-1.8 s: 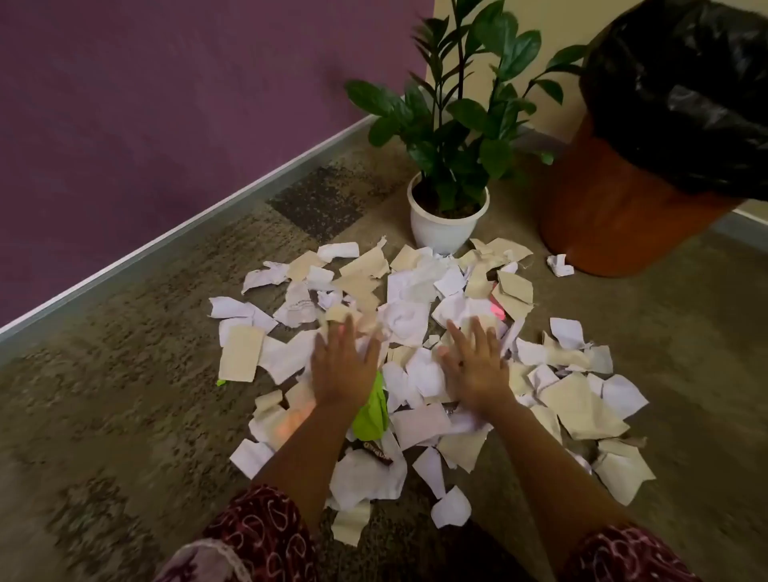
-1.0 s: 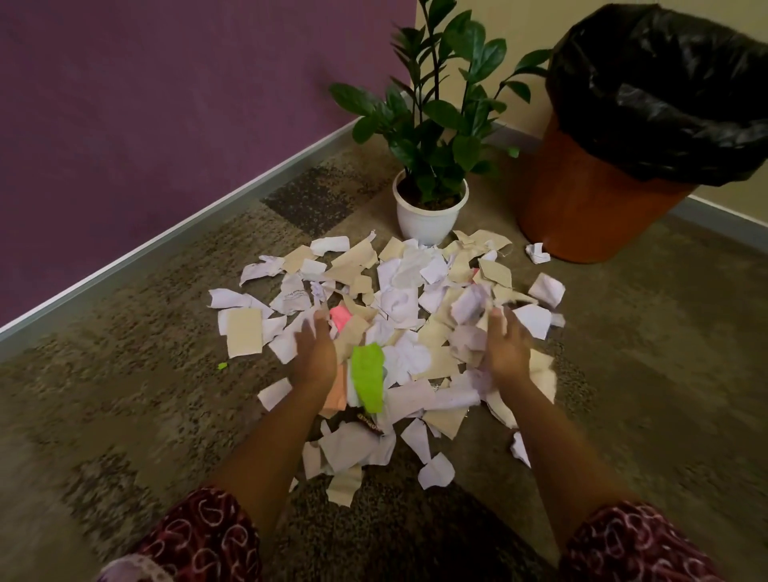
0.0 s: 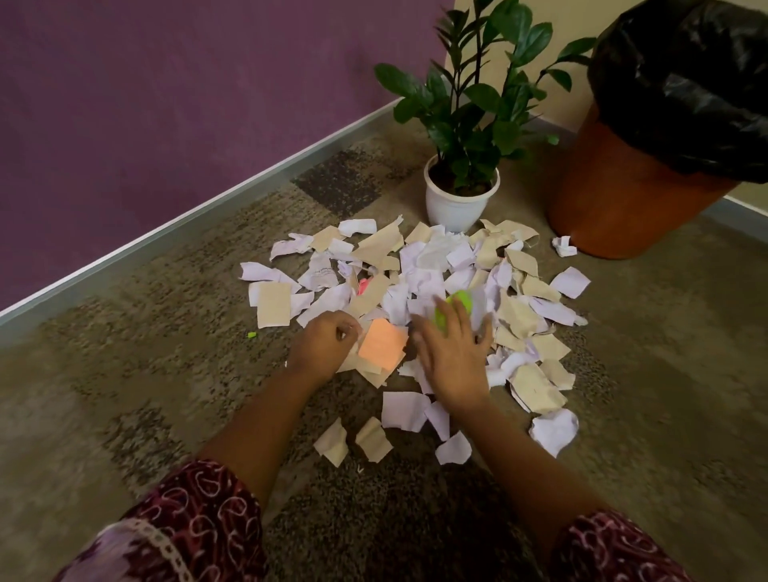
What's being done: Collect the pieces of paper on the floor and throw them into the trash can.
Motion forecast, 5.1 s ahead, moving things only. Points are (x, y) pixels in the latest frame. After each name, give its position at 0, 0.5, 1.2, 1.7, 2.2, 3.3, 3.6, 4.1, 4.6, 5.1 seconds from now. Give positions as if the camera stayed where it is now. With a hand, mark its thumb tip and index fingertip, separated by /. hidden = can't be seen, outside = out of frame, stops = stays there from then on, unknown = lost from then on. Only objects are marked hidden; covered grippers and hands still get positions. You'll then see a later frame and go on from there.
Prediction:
pile of torn paper scraps: (432, 318) (430, 312) (435, 317) (437, 317) (438, 311) (423, 313) (429, 312) (433, 311) (469, 317) (468, 313)
orange paper square: (383, 344) (383, 344) (383, 344) (383, 344) (383, 344) (383, 344) (383, 344) (399, 310) (411, 335) (411, 335)
beige paper scrap: (332, 443) (332, 443) (332, 443) (313, 449) (387, 316) hidden hidden hidden hidden hidden
left hand: (355, 325)/(355, 326) (340, 318)/(340, 315) (317, 354)/(308, 343) (349, 336)/(344, 327) (302, 305)/(309, 304) (236, 299)/(233, 294) (264, 312)/(229, 307) (374, 283)/(371, 290) (425, 222)/(410, 225) (406, 206)/(382, 214)
right hand: (421, 333)/(416, 315) (385, 403)/(378, 385) (321, 419)/(334, 395) (316, 445)/(327, 424) (398, 317)/(410, 314) (294, 364)/(306, 320) (320, 342)/(324, 307) (429, 279)/(435, 256) (510, 255)/(515, 235) (547, 241)/(555, 226)

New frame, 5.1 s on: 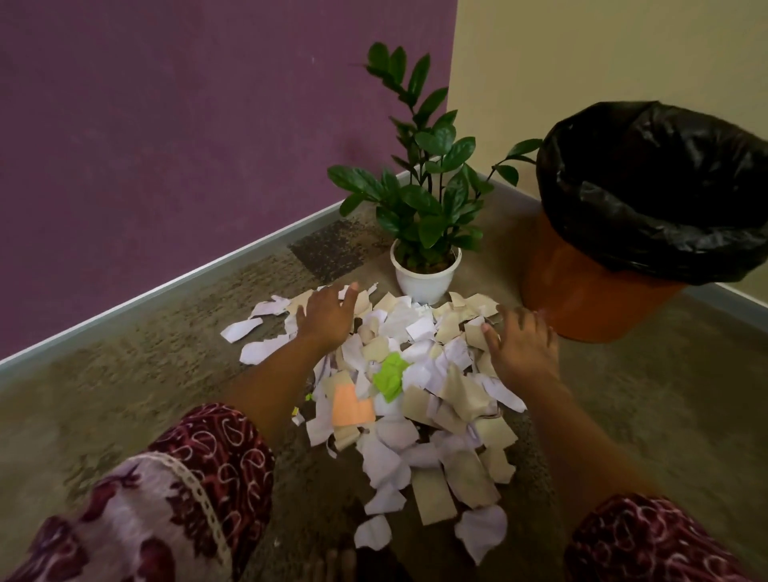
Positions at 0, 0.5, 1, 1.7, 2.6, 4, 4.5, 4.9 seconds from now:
pile of torn paper scraps: (408, 390) (393, 382) (399, 384) (408, 391) (413, 397) (508, 370) stops
handful of white paper scraps: hidden hidden hidden hidden (394, 324) (550, 130) (619, 189) (607, 193)
handful of white paper scraps: hidden hidden hidden hidden (440, 332) (624, 156) (664, 218) hidden
left hand: (352, 285)/(338, 288) (320, 293)/(297, 289) (304, 306)/(282, 302) (417, 336)/(394, 289) (391, 312)/(395, 312) (588, 88)/(577, 84) (669, 158)/(634, 177) (628, 137)/(636, 140)
right hand: (487, 324)/(501, 309) (464, 332)/(482, 319) (463, 338)/(481, 319) (410, 321)/(433, 294) (457, 325)/(453, 316) (707, 137)/(698, 143) (674, 205)/(663, 178) (686, 165)/(664, 150)

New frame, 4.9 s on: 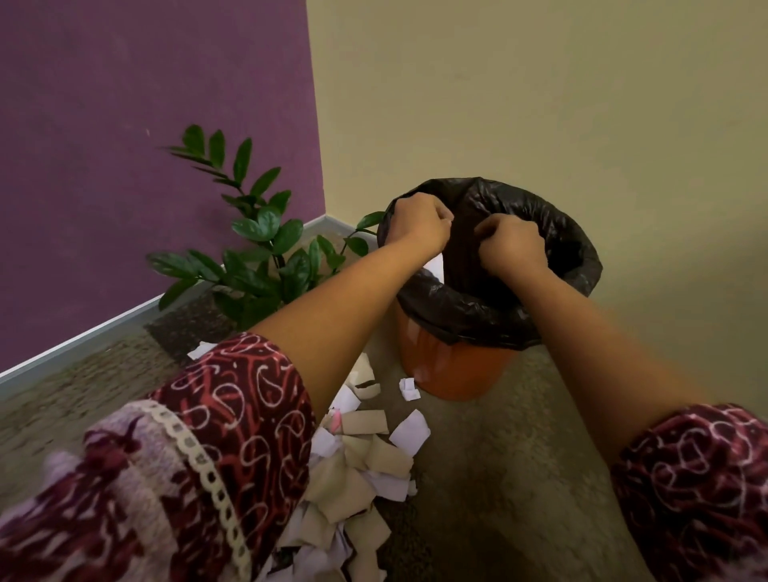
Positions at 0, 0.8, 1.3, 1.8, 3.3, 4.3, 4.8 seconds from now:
pile of torn paper scraps: (348, 474) (348, 474) (293, 492) (291, 491) (282, 513) (314, 502) (314, 502)
green paper scrap: (266, 476) (266, 476) (266, 476) (266, 476) (251, 476) (332, 322) (439, 241)
handful of mixed paper scraps: hidden hidden hidden hidden (305, 426) (359, 251) (441, 173)
handful of white and beige scraps: hidden hidden hidden hidden (346, 442) (447, 211) hidden
left hand: (441, 218)/(450, 220) (318, 368)/(315, 365) (276, 405)/(242, 398) (258, 409)/(209, 419) (302, 421)/(305, 414) (345, 247)/(353, 234) (442, 172)/(438, 170)
right hand: (493, 242)/(478, 226) (373, 366)/(375, 351) (386, 407)/(397, 379) (347, 375)/(347, 364) (369, 435)/(357, 419) (485, 208)/(484, 188) (486, 235)/(508, 211)

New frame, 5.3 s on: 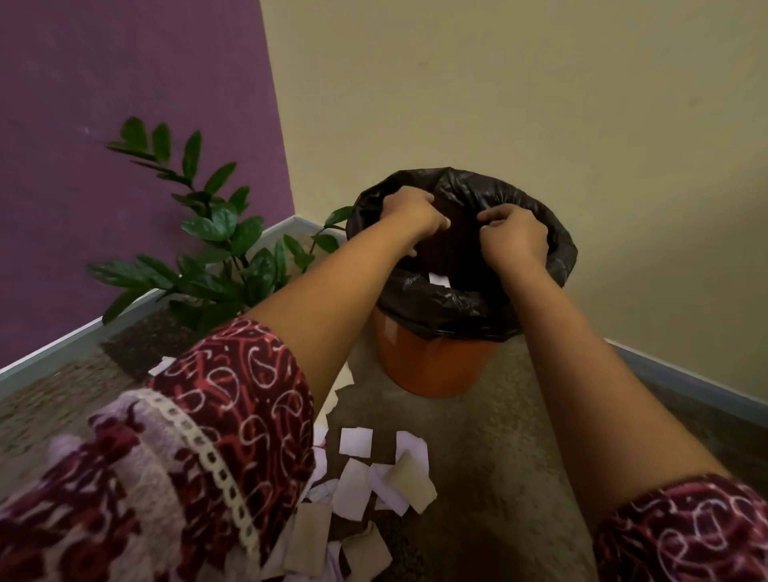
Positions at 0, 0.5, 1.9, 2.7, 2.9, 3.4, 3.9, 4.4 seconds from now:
pile of torn paper scraps: (348, 498) (348, 498) (266, 498) (283, 489) (269, 498) (274, 479) (285, 470) (299, 483)
orange paper square: outside outside outside outside outside (176, 505) (294, 445) (310, 450)
pink paper scrap: (161, 516) (161, 516) (251, 444) (263, 413) stops
left hand: (444, 218)/(429, 196) (287, 318)/(283, 304) (217, 427)/(220, 435) (198, 437)/(193, 441) (201, 395)/(192, 397) (140, 334)/(134, 349) (156, 418)/(148, 419) (150, 432)/(148, 434)
right hand: (493, 225)/(481, 210) (372, 335)/(364, 309) (262, 560)/(251, 512) outside outside outside/(169, 545) (247, 486)/(244, 446) outside/(113, 573)

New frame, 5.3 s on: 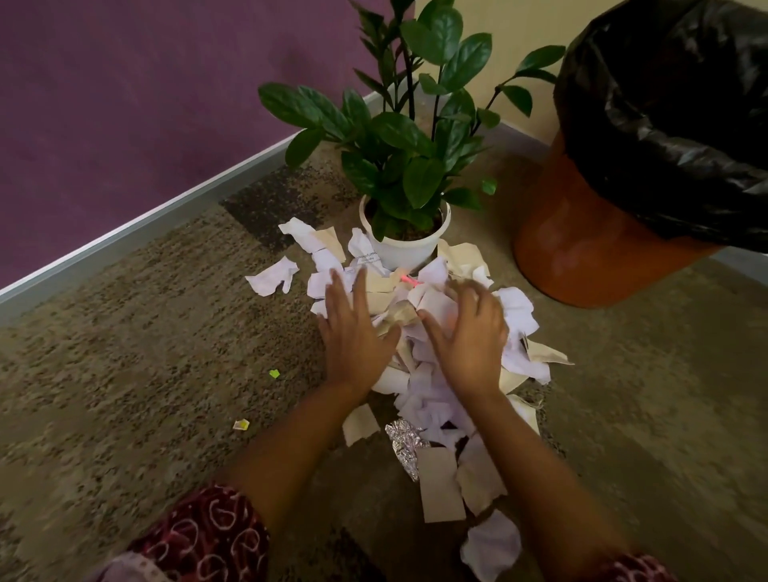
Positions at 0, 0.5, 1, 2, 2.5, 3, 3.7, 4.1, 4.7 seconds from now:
pile of torn paper scraps: (420, 360) (424, 371) (440, 369) (440, 369) (440, 369) (440, 369) (440, 369) (431, 368) (439, 378)
pink paper scrap: (410, 281) (414, 294) (461, 287) (461, 287) (461, 287) (461, 287) (461, 287) (461, 287) (461, 299)
handful of white and beige scraps: hidden (388, 305) (404, 301) (553, 93) (715, 21) hidden hidden hidden hidden
handful of mixed paper scraps: hidden (434, 314) (466, 299) outside hidden hidden hidden hidden hidden
left hand: (400, 320)/(362, 270) (393, 314)/(399, 288) (393, 291)/(404, 255) (603, 57)/outside outside (728, 34)/(687, 11) (458, 331)/(457, 294) (436, 348)/(415, 296) (409, 310)/(412, 303)
right hand: (424, 314)/(448, 287) (445, 318)/(438, 287) (484, 278)/(478, 262) outside (718, 105)/(746, 109) outside (484, 299)/(502, 260) (449, 358)/(463, 300) (478, 331)/(464, 319)

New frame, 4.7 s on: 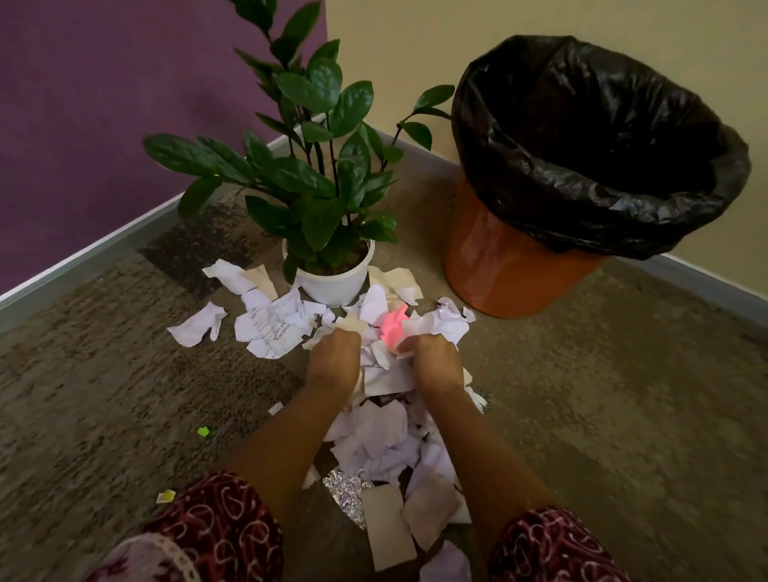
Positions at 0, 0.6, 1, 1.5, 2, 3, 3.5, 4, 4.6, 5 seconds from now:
pile of torn paper scraps: (384, 408) (393, 411) (393, 411) (393, 411) (393, 411) (393, 411) (370, 394) (369, 403) (370, 420) (371, 420)
handful of white and beige scraps: (348, 336) (383, 321) (431, 264) (515, 68) (610, 94) hidden hidden hidden hidden hidden
handful of white and beige scraps: (418, 336) (459, 278) (532, 142) (582, 142) hidden hidden hidden hidden hidden hidden
left hand: (345, 343)/(349, 334) (365, 313)/(365, 303) (400, 252)/(411, 245) (517, 38)/(505, 38) (597, 100)/(567, 89) (339, 316)/(339, 307) (264, 279)/(246, 253) (306, 300)/(297, 288) (303, 305)/(298, 304) (268, 294)/(242, 273)
right hand: (415, 356)/(402, 344) (474, 278)/(458, 253) (549, 108)/(553, 82) (586, 135)/(593, 118) (645, 125)/(630, 104) (413, 293)/(407, 277) (368, 281)/(375, 258) (367, 305)/(365, 285) (411, 299)/(417, 283) (418, 317)/(424, 299)

